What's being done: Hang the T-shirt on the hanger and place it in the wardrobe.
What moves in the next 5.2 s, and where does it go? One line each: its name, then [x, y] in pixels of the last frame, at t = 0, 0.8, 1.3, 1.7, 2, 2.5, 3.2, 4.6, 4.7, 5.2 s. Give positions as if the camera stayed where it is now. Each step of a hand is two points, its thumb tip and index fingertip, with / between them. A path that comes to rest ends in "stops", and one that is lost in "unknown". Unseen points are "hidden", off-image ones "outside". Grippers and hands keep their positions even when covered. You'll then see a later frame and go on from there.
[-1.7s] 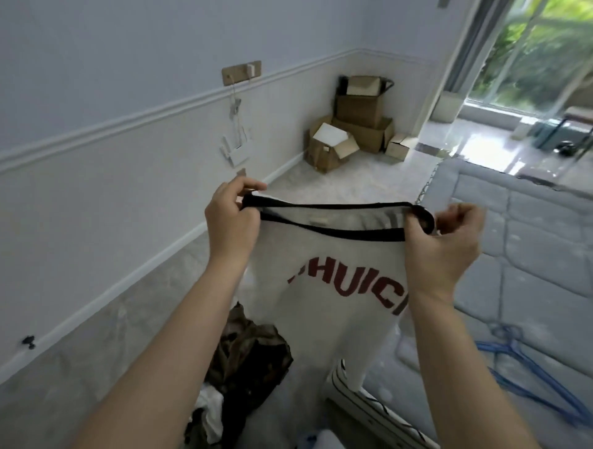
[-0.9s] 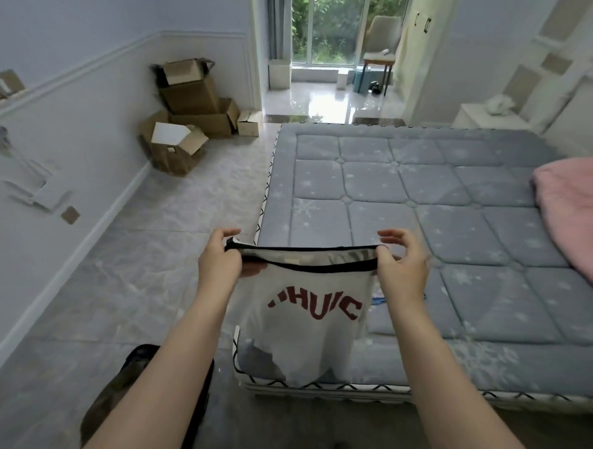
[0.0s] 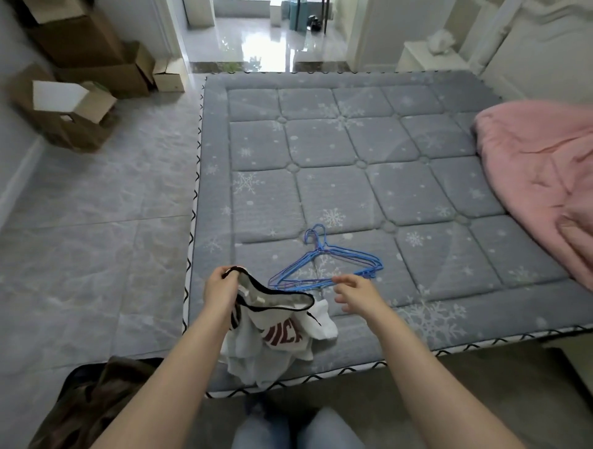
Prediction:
white T-shirt with red lettering and black trim: [273, 333] [295, 292] [298, 282] [298, 282] [297, 280] [278, 297] [246, 290] [209, 262] [205, 271] [180, 292]
purple wire hanger: [321, 258] [321, 258] [321, 258] [322, 249] [320, 248] [296, 222] [304, 206] [222, 161] [221, 163] [132, 184]
left hand: [236, 274]/[243, 270] [278, 249]/[281, 248] [285, 257]/[288, 256] [284, 258]/[287, 256] [271, 247]/[274, 247] [224, 255]/[232, 256] [182, 223]/[183, 215] [157, 149]/[149, 161] [150, 152]/[142, 165] [54, 201]/[70, 220]
right hand: [338, 288]/[331, 283] [345, 260]/[335, 256] [333, 263]/[330, 258] [338, 250]/[334, 250] [328, 249]/[325, 244] [308, 227]/[297, 215] [306, 196]/[293, 190] [241, 220]/[253, 247] [223, 217]/[241, 241] [248, 214]/[240, 216]

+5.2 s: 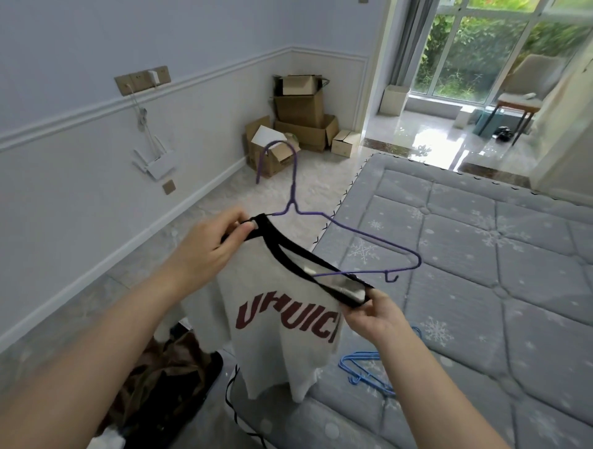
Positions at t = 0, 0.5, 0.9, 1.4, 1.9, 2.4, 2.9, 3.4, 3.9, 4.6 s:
white T-shirt with red lettering and black trim: [276, 317] [287, 329] [293, 327] [294, 339] [274, 331] [248, 380] outside hidden hidden hidden
purple wire hanger: [291, 227] [255, 237] [275, 250] [305, 272] [275, 250] [132, 286] hidden hidden hidden hidden
left hand: [251, 222]/[250, 235] [222, 239]/[229, 238] [234, 247]/[234, 251] [261, 261]/[250, 271] [226, 257]/[227, 255] [101, 289]/[97, 302] unknown
right hand: [354, 284]/[347, 283] [377, 272]/[372, 273] [384, 275]/[378, 282] [351, 283]/[351, 278] [340, 254]/[341, 252] [276, 226]/[271, 223] [61, 351]/[0, 347] unknown

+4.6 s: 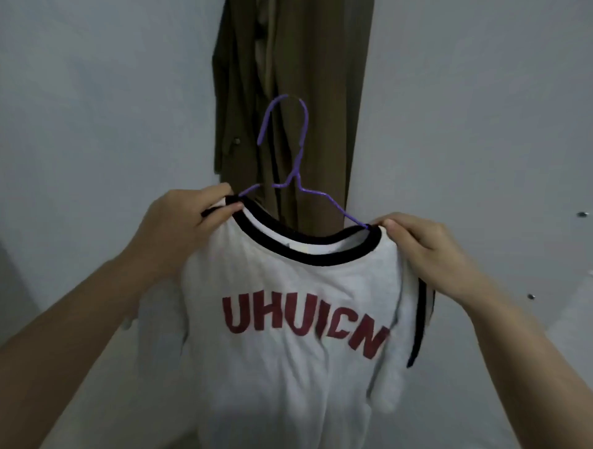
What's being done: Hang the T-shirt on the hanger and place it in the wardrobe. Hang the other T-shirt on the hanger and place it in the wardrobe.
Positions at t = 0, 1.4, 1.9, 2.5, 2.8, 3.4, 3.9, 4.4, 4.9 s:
white T-shirt with red lettering and black trim: [292, 338] [224, 113] [242, 62] [243, 77] [216, 69] [222, 67] [222, 67] hidden hidden
purple wire hanger: [295, 196] outside outside outside outside hidden hidden hidden hidden
left hand: [237, 205]/[227, 211] [139, 82]/[121, 29] [148, 41]/outside [201, 84]/[203, 46] [241, 124]/[242, 95] [279, 205]/[285, 182] [356, 307]/[366, 308] outside outside
right hand: [385, 221]/[369, 233] outside outside outside [251, 59]/[273, 51] [289, 192]/[293, 192] [392, 367]/[397, 371] outside outside

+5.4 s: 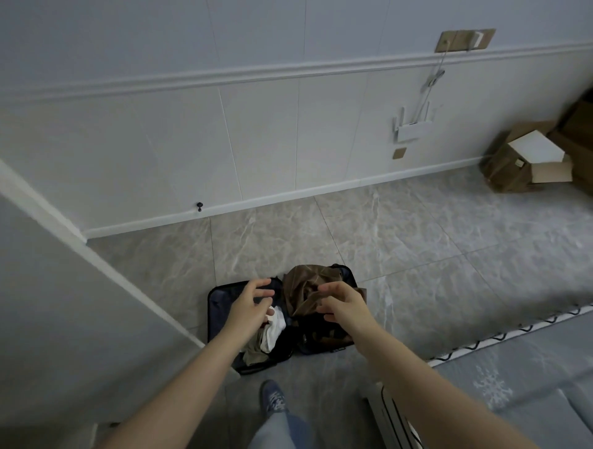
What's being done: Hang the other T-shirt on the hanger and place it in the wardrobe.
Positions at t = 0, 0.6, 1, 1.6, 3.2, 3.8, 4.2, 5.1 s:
white T-shirt with bear print: [272, 329] [272, 329] [272, 329] [272, 329] [276, 286] [312, 230] [324, 226] [411, 253]
left hand: [267, 297]/[270, 280] [235, 265]/[234, 253] [235, 286]/[232, 281] [242, 320]/[239, 319] [262, 271]/[268, 278] [311, 171]/[305, 167] [328, 154]/[327, 153] [391, 143]/[392, 146]
right hand: [328, 301]/[319, 291] [298, 264]/[298, 244] [286, 283]/[279, 274] [268, 309]/[259, 308] [287, 247]/[281, 248] [305, 172]/[301, 175] [345, 167]/[345, 153] [566, 258]/[555, 250]

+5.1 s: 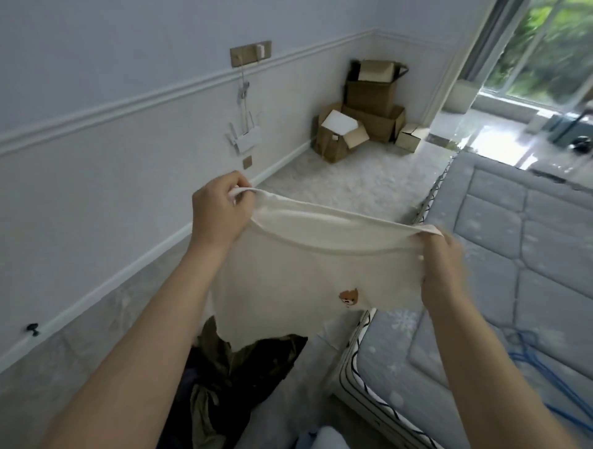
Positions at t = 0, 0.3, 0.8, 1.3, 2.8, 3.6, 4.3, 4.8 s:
white T-shirt with bear print: [310, 273] [413, 282] outside outside [551, 385] [543, 382] [563, 379] [540, 375]
blue wire hanger: [542, 375] [542, 375] [542, 375] [542, 375] [542, 375] [547, 367] [590, 351] outside
left hand: [244, 195]/[247, 197] [340, 193]/[344, 197] [562, 227]/[543, 237] [567, 273]/[578, 278] [524, 340]/[527, 343] [511, 341]/[513, 344] [509, 290]/[503, 292] [499, 265]/[493, 268]
right hand: [416, 234]/[408, 233] [536, 263]/[527, 255] outside outside [568, 384]/[560, 379] [557, 371]/[554, 373] [592, 344]/[578, 337] outside

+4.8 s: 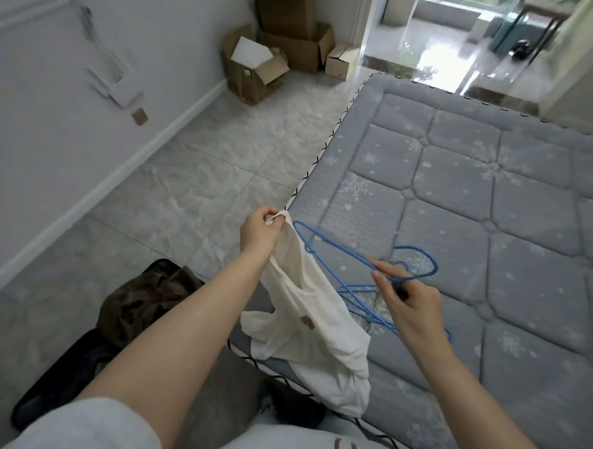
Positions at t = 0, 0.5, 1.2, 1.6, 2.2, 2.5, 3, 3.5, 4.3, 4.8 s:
white T-shirt with bear print: [310, 324] [316, 335] [314, 326] [314, 324] [310, 317] [314, 316] [315, 323] [309, 324] [308, 374] outside
blue wire hanger: [371, 282] [352, 295] [357, 242] [378, 252] [344, 229] [311, 233] [321, 251] [320, 244] [218, 303] outside
left hand: [281, 214]/[281, 217] [313, 231]/[306, 235] [326, 230]/[317, 236] [338, 232]/[329, 238] [308, 214]/[296, 225] [285, 220]/[262, 235] [289, 236]/[265, 246] [292, 235]/[267, 248] [174, 333]/[158, 359] unknown
right hand: [377, 273]/[368, 270] [345, 279]/[341, 293] [367, 287]/[381, 288] [328, 290]/[341, 284] [370, 293]/[379, 297] [391, 269]/[389, 272] [395, 268]/[390, 260] [363, 249]/[347, 239] [276, 273]/[275, 271] outside

